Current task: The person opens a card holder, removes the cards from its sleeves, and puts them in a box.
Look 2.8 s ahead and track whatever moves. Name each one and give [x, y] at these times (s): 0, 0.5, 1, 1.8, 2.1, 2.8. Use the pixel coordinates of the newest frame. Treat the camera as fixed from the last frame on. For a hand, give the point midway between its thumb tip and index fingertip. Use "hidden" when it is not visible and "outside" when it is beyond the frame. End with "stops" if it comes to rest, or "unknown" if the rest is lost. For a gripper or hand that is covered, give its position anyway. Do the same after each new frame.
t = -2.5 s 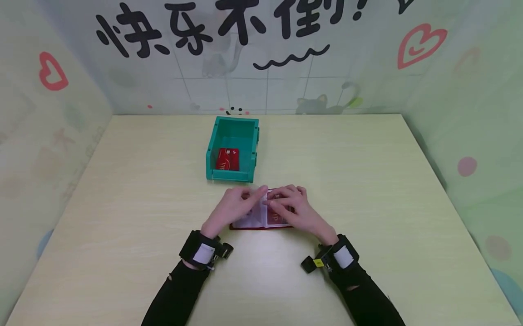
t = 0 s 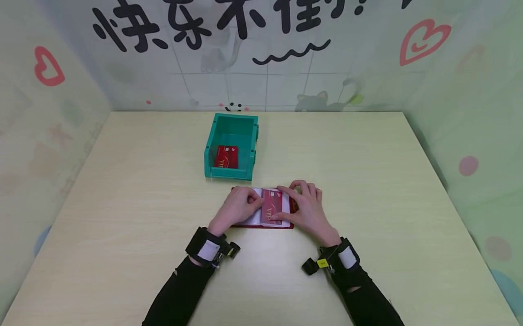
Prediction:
red VIP card: [272, 206] [265, 205] [255, 204] [230, 151] stops
left hand: [258, 201] [251, 201] [248, 201] [225, 140] [230, 150] [237, 160]

